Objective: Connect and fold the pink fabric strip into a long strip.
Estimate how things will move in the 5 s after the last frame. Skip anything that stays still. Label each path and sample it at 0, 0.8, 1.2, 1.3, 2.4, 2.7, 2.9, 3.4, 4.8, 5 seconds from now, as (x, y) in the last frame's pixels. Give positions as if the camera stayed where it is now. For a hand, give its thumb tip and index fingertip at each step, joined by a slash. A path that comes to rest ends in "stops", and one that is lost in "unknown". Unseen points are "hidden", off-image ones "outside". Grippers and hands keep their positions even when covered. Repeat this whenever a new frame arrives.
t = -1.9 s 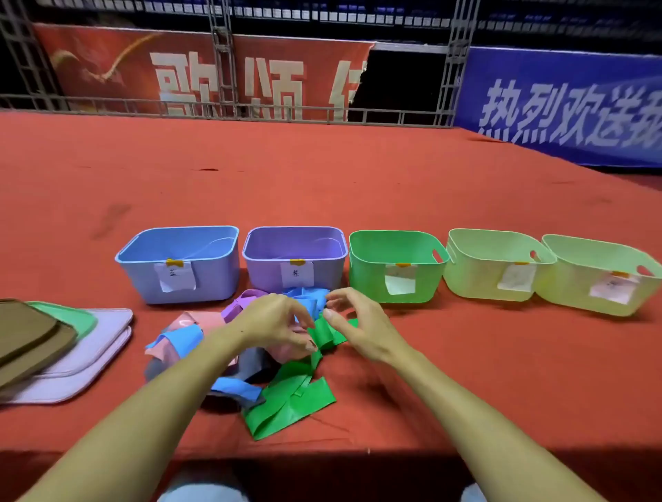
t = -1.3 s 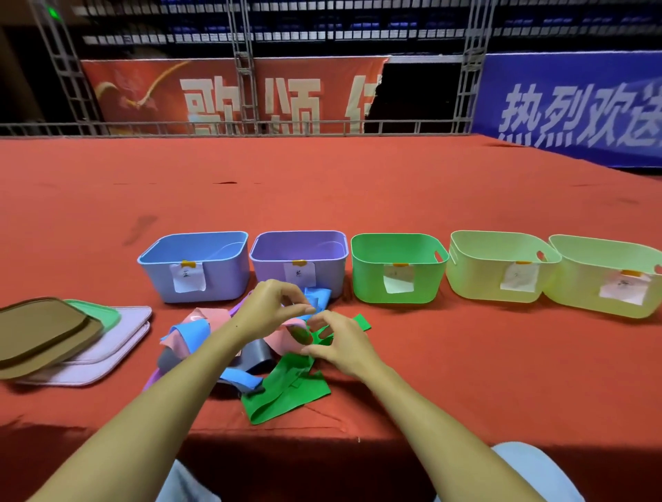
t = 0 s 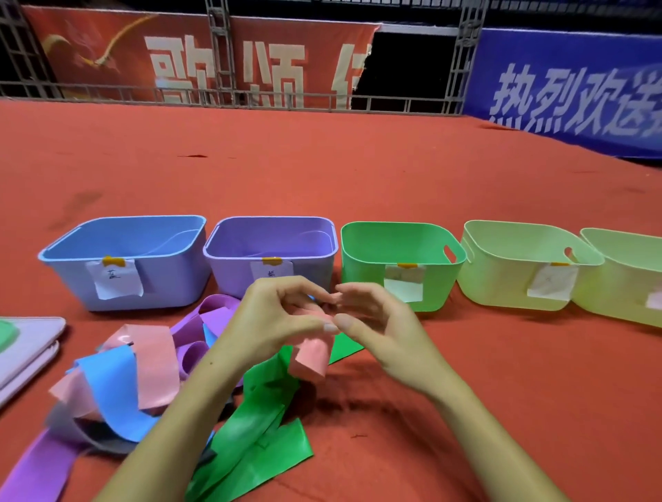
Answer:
pink fabric strip: (312, 352) (324, 354) (323, 356) (322, 359) (326, 361) (342, 350) (351, 346) (376, 324) (404, 348) (388, 329)
pink fabric strip: (153, 362) (153, 362) (153, 362) (153, 362) (159, 324) (188, 263) (209, 244) (315, 237) (379, 347) (383, 328)
left hand: (331, 330)/(330, 304) (310, 304)/(305, 276) (253, 304)/(257, 295) (217, 311)/(225, 315) (166, 283)/(168, 286) (194, 208)/(195, 208) (210, 168)/(212, 168) (285, 121)/(290, 120) (403, 243)/(387, 244) (404, 215)/(387, 219)
right hand: (341, 317)/(340, 293) (334, 321)/(332, 302) (324, 303)/(319, 303) (320, 310)/(315, 312) (330, 307)/(322, 312) (351, 294)/(342, 294) (357, 287)/(350, 289) (390, 268)/(384, 267) (415, 248)/(387, 254) (414, 243)/(395, 240)

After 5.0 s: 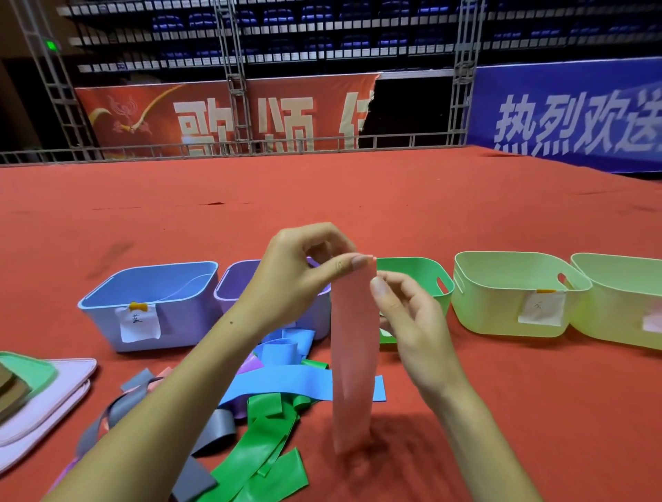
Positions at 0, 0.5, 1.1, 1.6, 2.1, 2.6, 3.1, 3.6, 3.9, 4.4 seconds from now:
pink fabric strip: (356, 357) (369, 326) (381, 398) (364, 413) (357, 417) (350, 423) (347, 427) (347, 425) (349, 421) (344, 424)
pink fabric strip: (353, 357) (369, 326) (381, 398) (365, 413) (355, 419) (344, 426) (338, 431) (338, 429) stops
pink fabric strip: (159, 379) (159, 379) (159, 379) (159, 379) (159, 379) (159, 379) (167, 383) (174, 346) (191, 308) (281, 387)
left hand: (363, 259)/(351, 263) (379, 213)/(364, 219) (383, 271)/(372, 275) (380, 315)/(372, 318) (346, 323)/(341, 321) (254, 359)/(253, 362) (178, 407)/(162, 394) (190, 316)/(177, 326) (203, 259)/(194, 265) (318, 294)/(301, 301)
right hand: (374, 282)/(362, 279) (354, 306)/(362, 281) (368, 381)/(365, 376) (383, 322)/(380, 312) (363, 326)/(357, 325) (336, 342)/(330, 341) (330, 350)/(326, 348) (333, 346)/(327, 345) (339, 341)/(334, 339) (323, 340)/(320, 339)

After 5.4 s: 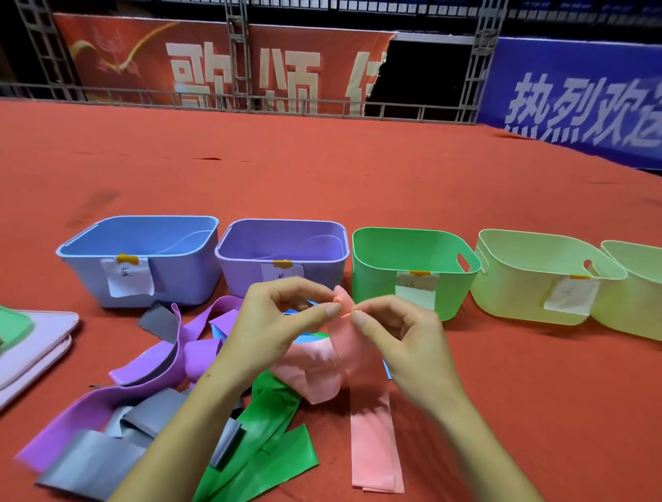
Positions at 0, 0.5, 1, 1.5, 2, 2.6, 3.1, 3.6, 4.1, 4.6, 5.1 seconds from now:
pink fabric strip: (370, 402) (370, 405) (372, 404) (373, 409) (374, 397) (379, 400) (467, 392) (483, 390) (464, 383) (446, 337) (444, 328)
pink fabric strip: (370, 402) (370, 405) (372, 404) (373, 409) (374, 397) (379, 400) (467, 392) (480, 389) (461, 383) (446, 337) (444, 328)
pink fabric strip: (313, 364) (310, 365) (314, 367) (314, 362) (309, 358) (317, 356) (393, 322) (436, 390) (428, 379) (428, 333) (431, 325)
left hand: (333, 308)/(333, 301) (315, 303)/(318, 303) (334, 315)/(328, 306) (322, 327)/(327, 333) (313, 299)/(321, 284) (330, 287)/(325, 277) (375, 232)/(372, 223) (436, 270)/(431, 257) (417, 262)/(378, 233) (424, 218)/(389, 197) (418, 209)/(394, 192)
right hand: (359, 319)/(355, 314) (361, 321)/(357, 318) (365, 318)/(363, 317) (373, 326)/(370, 329) (383, 300)/(371, 304) (367, 305)/(361, 305) (450, 263)/(446, 259) (456, 262)/(450, 255) (443, 266)/(430, 260) (412, 277)/(398, 264) (375, 310)/(414, 248)

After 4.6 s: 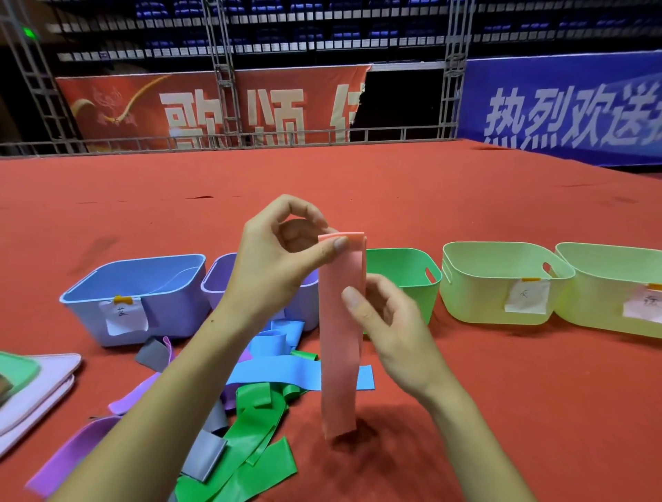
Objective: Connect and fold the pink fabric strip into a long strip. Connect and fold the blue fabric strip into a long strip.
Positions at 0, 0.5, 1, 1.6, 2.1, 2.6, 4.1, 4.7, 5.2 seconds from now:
pink fabric strip: (341, 336) (352, 329) (325, 310) (303, 315) (338, 351) (494, 388) (569, 419) stops
pink fabric strip: (341, 336) (352, 329) (325, 310) (303, 315) (338, 351) (494, 388) (569, 419) stops
pink fabric strip: (340, 336) (351, 329) (325, 310) (303, 315) (338, 351) (494, 388) (569, 419) stops
blue fabric strip: (290, 372) (290, 372) (290, 372) (290, 372) (290, 372) (290, 372) (290, 372) (317, 374) (296, 355)
left hand: (347, 245)/(322, 230) (347, 237)/(328, 226) (318, 223)/(307, 211) (281, 205)/(269, 195) (305, 244)/(299, 234) (462, 294)/(457, 287) (442, 341)/(433, 337) (332, 351)/(327, 353) (338, 344)/(343, 328)
right hand: (347, 293)/(341, 283) (327, 324)/(357, 269) (310, 332)/(313, 312) (311, 378)/(303, 358) (371, 450)/(360, 422) (567, 501)/(552, 451) (492, 359)/(493, 354) (363, 370)/(375, 356) (355, 337)/(362, 314)

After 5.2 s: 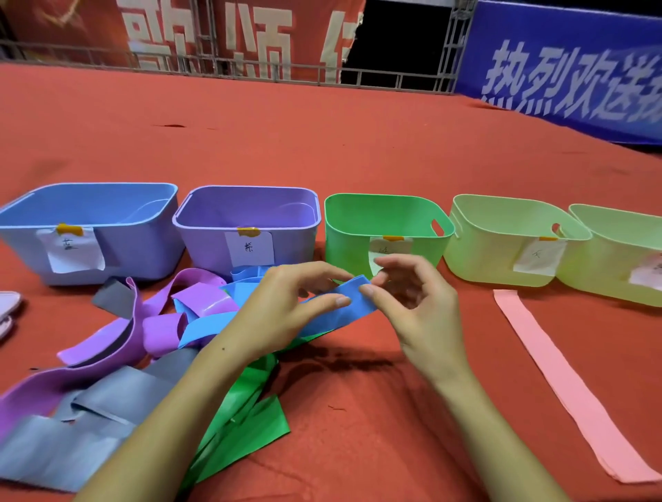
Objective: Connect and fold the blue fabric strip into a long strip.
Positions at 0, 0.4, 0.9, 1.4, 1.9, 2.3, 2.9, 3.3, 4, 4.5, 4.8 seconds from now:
blue fabric strip: (326, 313) (315, 287) (322, 326) (354, 357) (357, 362) (353, 368) (350, 378) (349, 379) (353, 369) stops
blue fabric strip: (242, 292) (242, 292) (242, 292) (242, 292) (242, 292) (259, 299) (281, 293) (312, 294) (314, 284) (337, 304) (333, 312)
left hand: (345, 298)/(351, 281) (330, 249)/(331, 239) (303, 221)/(300, 214) (351, 288)/(348, 285) (282, 272)/(278, 275) (260, 299)/(251, 286) (305, 262)/(299, 252) (316, 256)/(320, 267) (318, 254)/(321, 256) (345, 280)/(338, 273) (347, 279)/(330, 261)
right hand: (366, 290)/(377, 265) (338, 285)/(350, 255) (338, 280)/(330, 289) (378, 279)/(372, 276) (384, 284)/(377, 291) (375, 293)/(369, 300) (339, 311)/(336, 310) (338, 318)/(330, 308) (363, 295)/(357, 290) (386, 284)/(367, 277) (381, 286)/(361, 280)

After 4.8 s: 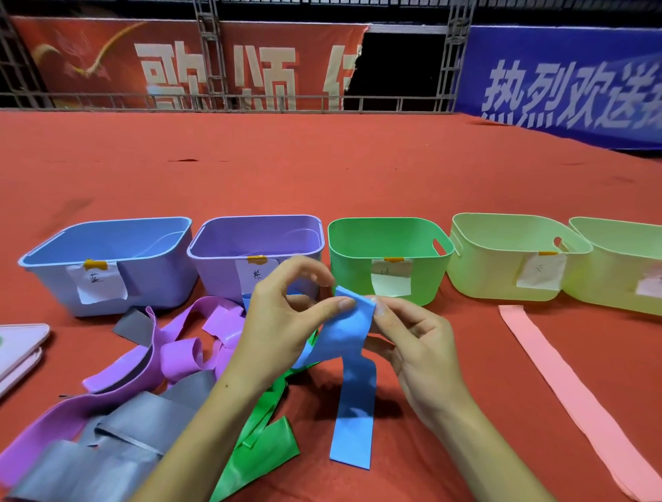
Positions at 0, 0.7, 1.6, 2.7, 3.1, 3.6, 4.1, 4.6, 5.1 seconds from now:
blue fabric strip: (357, 383) (370, 354) (418, 284) (385, 382) (381, 391) (383, 400) (384, 401) (388, 387) (392, 383)
blue fabric strip: (336, 333) (389, 332) (532, 302) (425, 400) (407, 405) (407, 409) (414, 413) (435, 402) (444, 396)
blue fabric strip: (286, 313) (286, 313) (286, 313) (286, 313) (286, 313) (285, 313) (305, 324) (314, 303) (404, 305)
left hand: (347, 302)/(330, 286) (366, 244)/(365, 238) (422, 185)/(413, 182) (386, 297)/(382, 295) (314, 322)/(314, 329) (277, 305)/(264, 304) (292, 327)/(291, 327) (311, 262)/(313, 262) (379, 263)/(385, 247)
right hand: (379, 307)/(361, 302) (402, 277)/(400, 250) (382, 275)/(406, 250) (402, 297)/(399, 287) (388, 314)/(386, 316) (371, 330)/(368, 334) (370, 330)/(367, 332) (398, 301)/(397, 302) (413, 294)/(411, 292)

